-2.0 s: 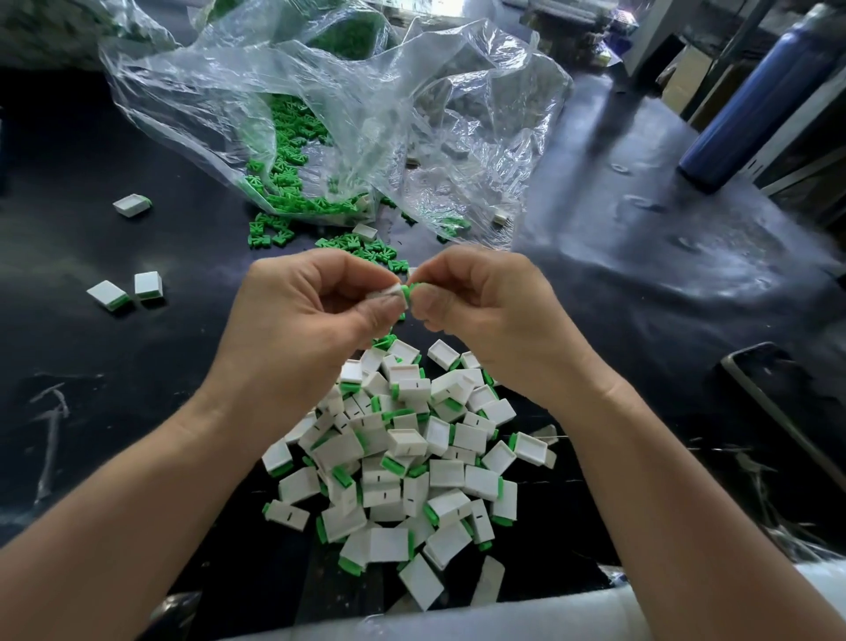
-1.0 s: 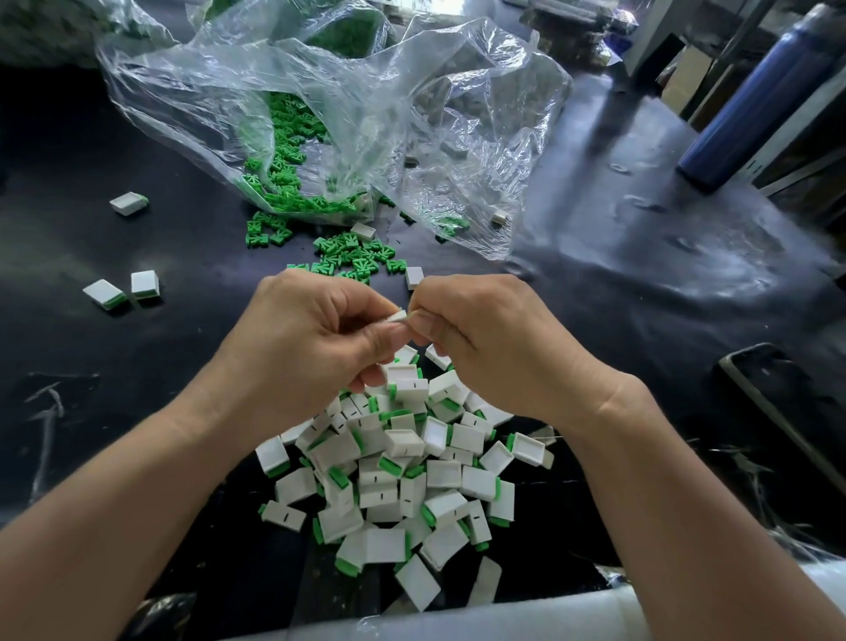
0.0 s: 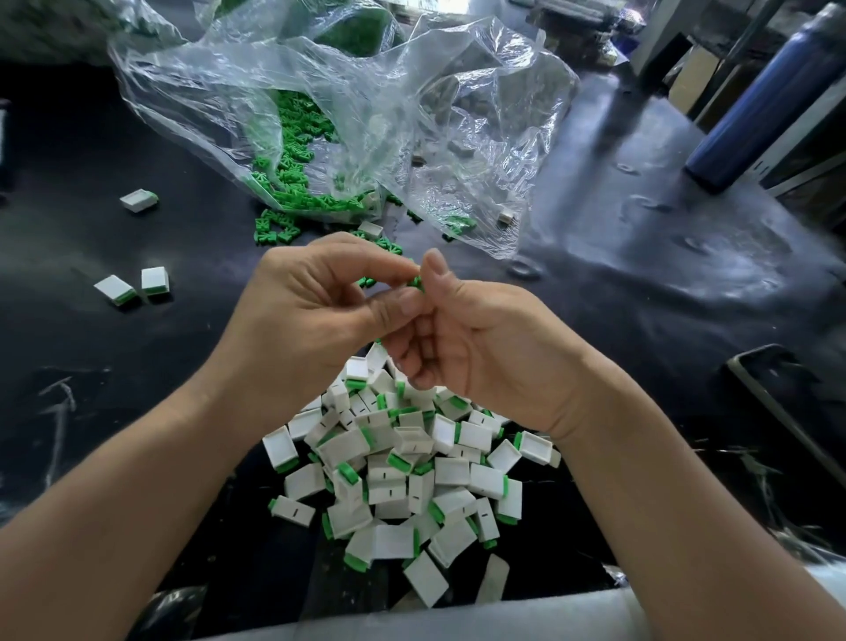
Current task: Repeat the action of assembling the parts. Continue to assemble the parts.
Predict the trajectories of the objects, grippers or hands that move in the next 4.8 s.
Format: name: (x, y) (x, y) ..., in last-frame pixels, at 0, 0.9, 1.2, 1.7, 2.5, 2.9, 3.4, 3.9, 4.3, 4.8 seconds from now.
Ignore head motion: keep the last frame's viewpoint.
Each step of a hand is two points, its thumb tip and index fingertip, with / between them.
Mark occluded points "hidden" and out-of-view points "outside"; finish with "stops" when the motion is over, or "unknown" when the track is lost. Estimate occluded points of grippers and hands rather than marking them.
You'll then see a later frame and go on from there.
white plastic housing: (400, 289) (401, 287) (402, 287) (406, 301) (405, 299) (404, 298) (378, 318) hidden hidden hidden
green plastic clip: (415, 283) (416, 283) (416, 283) (409, 288) (407, 284) (407, 283) (395, 307) hidden hidden hidden
white plastic housing: hidden hidden hidden hidden hidden hidden hidden (475, 303) (477, 301) (438, 290)
left hand: (429, 305)/(434, 274) (436, 296)/(440, 278) (428, 297)/(444, 268) (405, 295)/(441, 274) (416, 308)/(438, 289) (411, 299)/(439, 278) (388, 284)/(414, 292) (377, 229)/(401, 287) (377, 234)/(394, 283) (421, 299)/(416, 285)
right hand: (421, 258)/(381, 329) (417, 265)/(396, 313) (421, 266)/(395, 306) (400, 273)/(375, 315) (391, 276)/(353, 302) (400, 260)/(381, 318) (455, 248)/(447, 289) (481, 275)/(472, 278) (467, 292)/(460, 277) (395, 288)/(396, 298)

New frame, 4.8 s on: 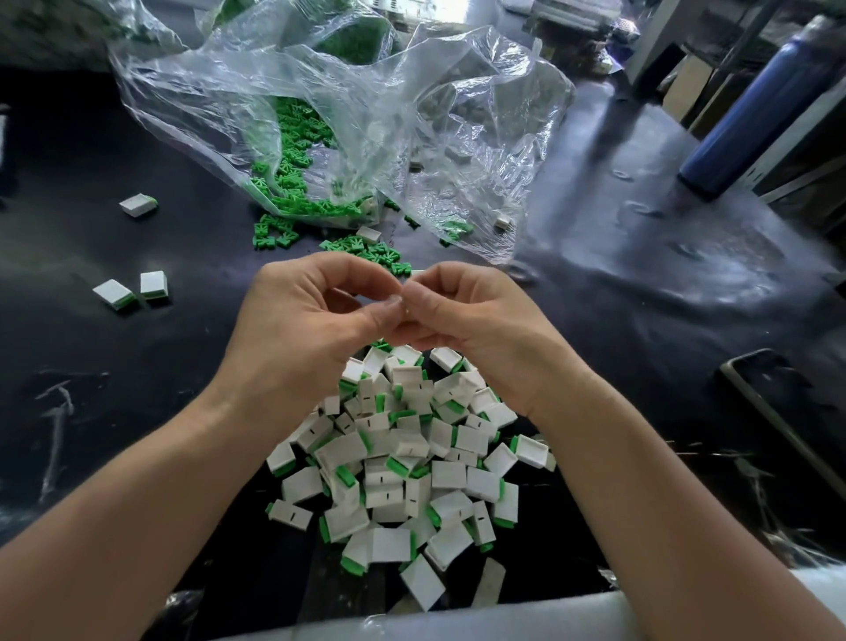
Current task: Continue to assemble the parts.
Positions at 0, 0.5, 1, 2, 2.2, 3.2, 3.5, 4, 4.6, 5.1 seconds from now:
white plastic housing: (435, 294) (375, 277) (380, 283) (396, 302) (395, 307) (405, 309) (399, 301) (406, 295) stops
green plastic clip: (396, 315) (396, 314) (426, 284) (411, 291) (412, 299) (420, 303) (411, 295) stops
left hand: (419, 304)/(414, 289) (393, 287)/(382, 265) (398, 303)/(393, 271) (415, 311)/(418, 298) (414, 312)/(419, 302) (426, 323)/(426, 310) (426, 315)/(421, 299) (427, 303)/(432, 285) (443, 323)/(435, 280) (439, 330)/(425, 300)
right hand: (393, 292)/(394, 302) (398, 304)/(381, 287) (425, 287)/(416, 272) (410, 291)/(408, 278) (410, 301)/(410, 290) (416, 302)/(420, 288) (402, 304)/(402, 289) (422, 268)/(394, 313) (430, 262)/(390, 327) (427, 265)/(402, 330)

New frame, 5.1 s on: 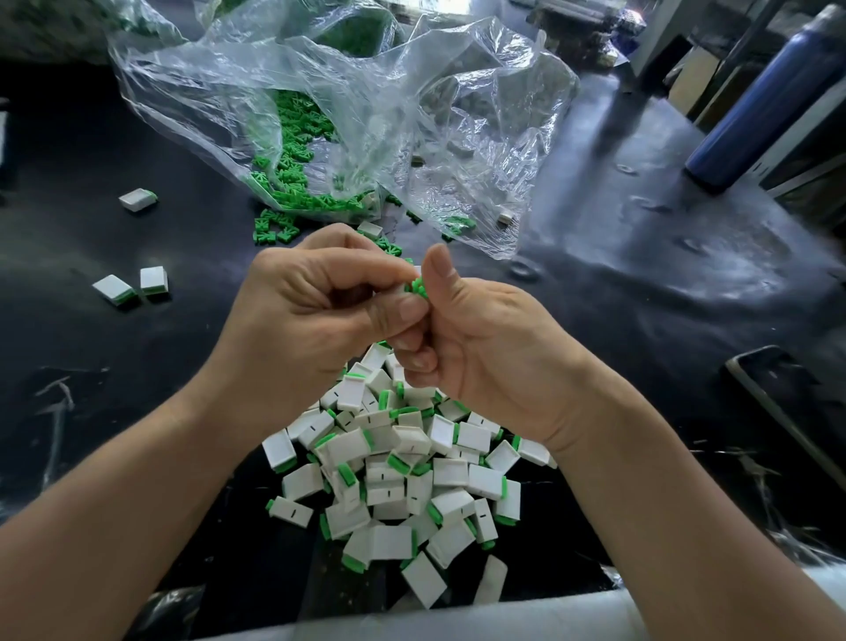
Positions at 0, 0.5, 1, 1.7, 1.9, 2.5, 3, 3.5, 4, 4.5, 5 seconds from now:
white plastic housing: (402, 288) (401, 285) (400, 282) (407, 292) (409, 295) (414, 303) (414, 297) hidden hidden hidden (408, 297)
green plastic clip: (418, 287) (415, 283) (420, 279) (416, 304) (413, 303) (415, 284) (410, 284) hidden hidden hidden (413, 282)
left hand: (441, 326)/(427, 295) (430, 284)/(416, 276) (436, 315)/(446, 262) (425, 325)/(434, 302) (431, 321)/(446, 285) (414, 296)/(447, 274) (415, 302)/(452, 275) (426, 305)/(443, 268) (402, 302)/(437, 287) (411, 306)/(438, 290) (410, 294)/(446, 278)
right hand: (428, 260)/(404, 326) (427, 255)/(395, 320) (427, 252)/(375, 302) (410, 268)/(391, 317) (400, 266)/(408, 327) (414, 265)/(385, 330) (410, 282)/(373, 311) (394, 281)/(361, 309) (388, 284)/(346, 295) (388, 284)/(346, 291) (404, 271)/(364, 307)

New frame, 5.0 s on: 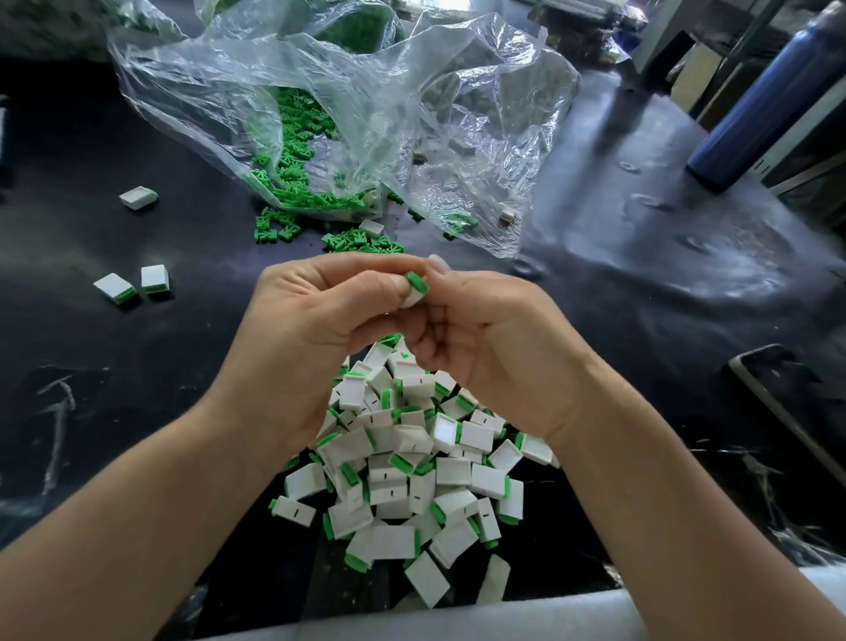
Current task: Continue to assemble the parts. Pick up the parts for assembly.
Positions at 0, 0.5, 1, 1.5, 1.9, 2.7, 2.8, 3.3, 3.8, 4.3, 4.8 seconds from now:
white plastic housing: (411, 296) (388, 286) hidden hidden hidden hidden hidden hidden hidden hidden hidden
white plastic housing: hidden (424, 274) (424, 274) (424, 274) (425, 267) (387, 288) (387, 289) (397, 288) (410, 294) (405, 299) (403, 301)
green plastic clip: hidden (405, 262) (405, 262) (405, 262) (405, 262) (405, 262) (401, 259) (437, 238) (426, 288) (419, 299) (415, 301)
left hand: (413, 294)/(450, 277) (398, 263)/(399, 241) (392, 267)/(383, 302) (371, 281)/(378, 288) (393, 314)/(394, 253) (398, 298)/(406, 281) (399, 301)/(408, 283) (410, 302)/(415, 291) (427, 308)/(431, 295) (422, 313)/(426, 303) (418, 307)/(426, 302)
right hand: (407, 270)/(367, 306) (415, 270)/(401, 315) (439, 284)/(446, 320) (423, 287)/(406, 239) (418, 265)/(430, 260) (414, 244)/(404, 241) (402, 245)/(397, 239) (422, 250)/(430, 241) (424, 287)/(417, 273) (413, 289)/(412, 284) (406, 297)/(407, 292)

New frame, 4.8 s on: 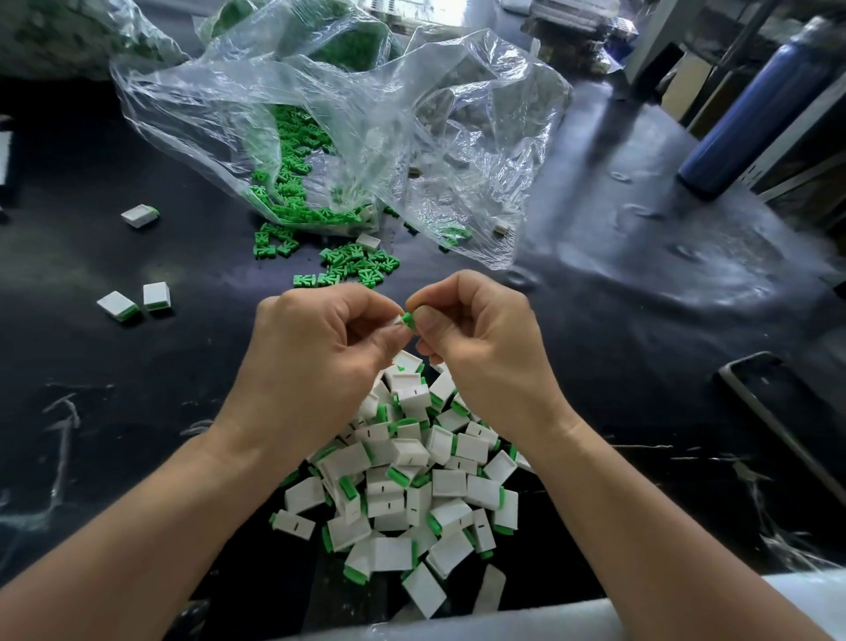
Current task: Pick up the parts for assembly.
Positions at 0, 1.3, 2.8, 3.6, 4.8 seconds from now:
green plastic clip: (408, 320) (432, 313) (417, 324) (425, 316) (447, 331)
left hand: (413, 324)/(420, 320) (445, 339)/(436, 320) (434, 350)/(455, 312) (444, 335)/(484, 306) (447, 358)/(461, 332)
right hand: (402, 313)/(402, 310) (435, 274)/(383, 357) (421, 291)/(337, 343) (436, 282)/(418, 341) (425, 273)/(375, 328)

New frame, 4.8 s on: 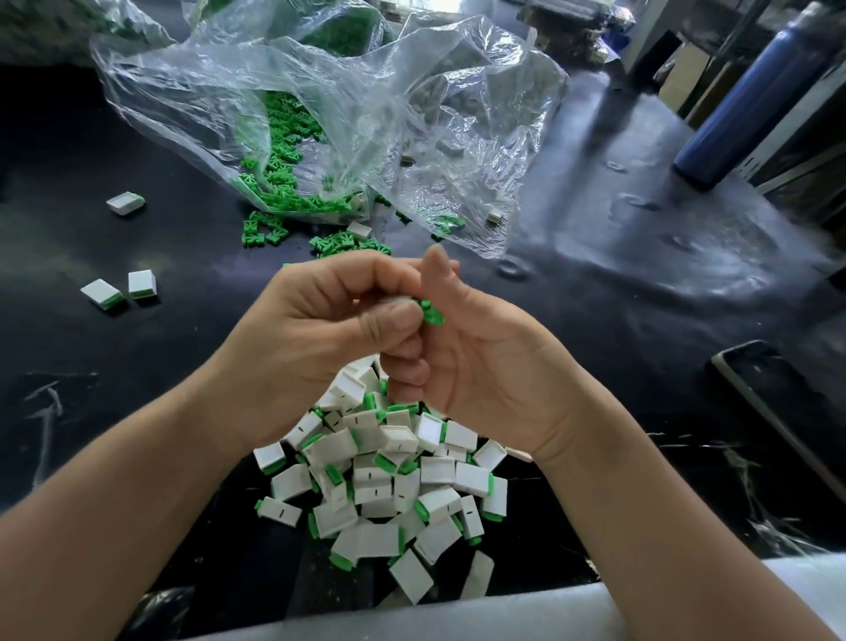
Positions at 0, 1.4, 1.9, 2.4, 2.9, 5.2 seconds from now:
green plastic clip: (431, 313) hidden hidden (433, 270) (427, 293) (422, 290)
right hand: (410, 255)/(359, 312) (350, 254)/(325, 308) (378, 265)/(347, 326) (463, 214)/(414, 320) (426, 258)/(420, 334) (414, 249)/(405, 313)

